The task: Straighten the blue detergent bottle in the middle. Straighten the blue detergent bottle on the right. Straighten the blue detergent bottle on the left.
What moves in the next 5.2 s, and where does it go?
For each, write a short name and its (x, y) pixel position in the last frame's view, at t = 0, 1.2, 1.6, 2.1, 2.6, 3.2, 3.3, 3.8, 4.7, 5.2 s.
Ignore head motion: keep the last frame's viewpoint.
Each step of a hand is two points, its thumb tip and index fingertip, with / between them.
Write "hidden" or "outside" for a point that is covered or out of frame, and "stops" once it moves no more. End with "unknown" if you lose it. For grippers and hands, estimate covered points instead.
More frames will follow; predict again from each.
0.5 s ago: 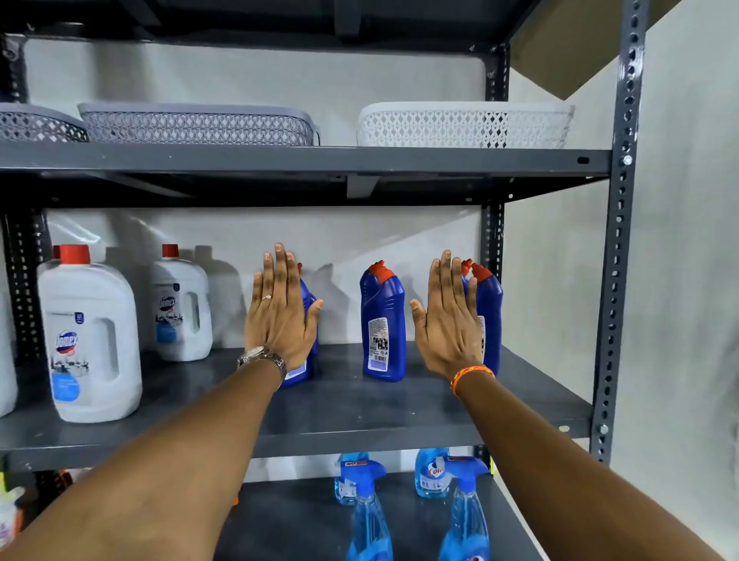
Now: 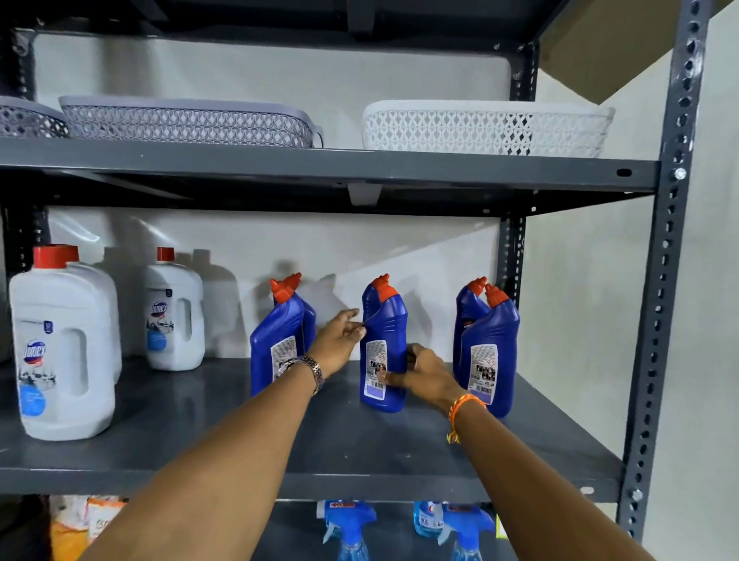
blue Harpic bottle: (490, 356) (490, 356) (490, 356) (490, 356) (497, 324) (512, 331) (509, 337) (508, 355) (500, 353) (500, 353)
blue Harpic bottle: (278, 346) (278, 346) (278, 346) (278, 346) (278, 346) (278, 346) (278, 346) (278, 346) (271, 339) (250, 309)
left hand: (362, 334)/(360, 318) (387, 319)/(383, 294) (382, 333)/(371, 310) (470, 318)/(454, 299) (484, 307)/(476, 295) (500, 310)/(497, 294) (497, 315)/(497, 297) (480, 333)/(472, 299) (264, 328)/(261, 321) (254, 288)/(252, 280)
right hand: (378, 385)/(394, 362) (375, 376)/(389, 345) (371, 393)/(387, 360) (481, 389)/(521, 358) (505, 351)/(506, 341) (485, 371)/(531, 344) (483, 374)/(531, 344) (490, 393)/(536, 350) (272, 386)/(283, 358) (237, 367)/(282, 328)

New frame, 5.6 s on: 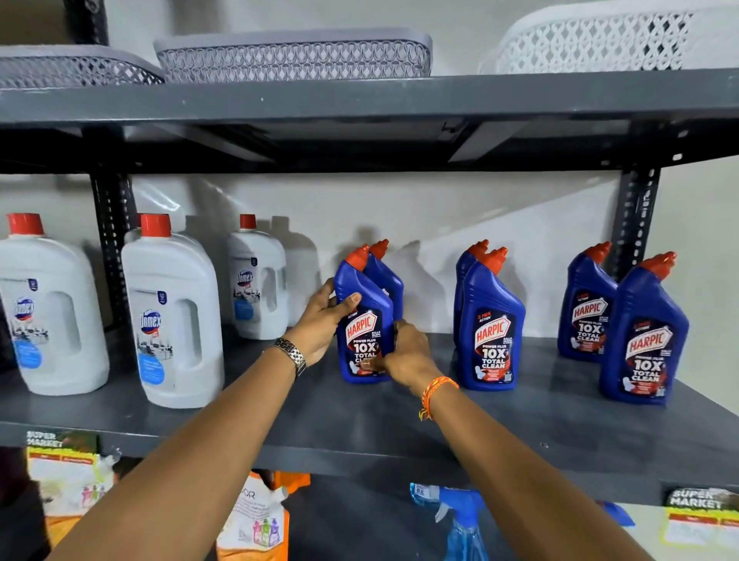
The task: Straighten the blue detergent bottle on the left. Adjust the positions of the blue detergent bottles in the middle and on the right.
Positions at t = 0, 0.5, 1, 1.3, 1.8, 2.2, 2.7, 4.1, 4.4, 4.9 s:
blue Harpic bottle: (491, 325) (491, 325) (491, 325) (491, 325) (491, 325) (489, 327) (512, 340) (529, 355) stops
blue Harpic bottle: (644, 333) (644, 333) (644, 333) (644, 333) (644, 333) (644, 333) (644, 333) (646, 339) (679, 353) (697, 366)
blue Harpic bottle: (364, 320) (368, 325) (365, 340) (364, 342) (357, 345) stops
left hand: (359, 297)/(359, 284) (350, 345)/(351, 339) (341, 366)/(338, 352) (340, 371)/(337, 355) (360, 376)/(353, 343) (471, 360)/(459, 341) (495, 378)/(482, 358) (623, 378)/(611, 362) (654, 398)/(637, 378) (668, 413)/(653, 389)
right hand: (361, 366)/(382, 334) (370, 370)/(382, 350) (369, 394)/(383, 367) (368, 395)/(381, 368) (454, 365)/(478, 337) (488, 369)/(499, 340) (507, 386)/(512, 359) (671, 370)/(663, 358) (714, 390)/(700, 376) (733, 408)/(721, 389)

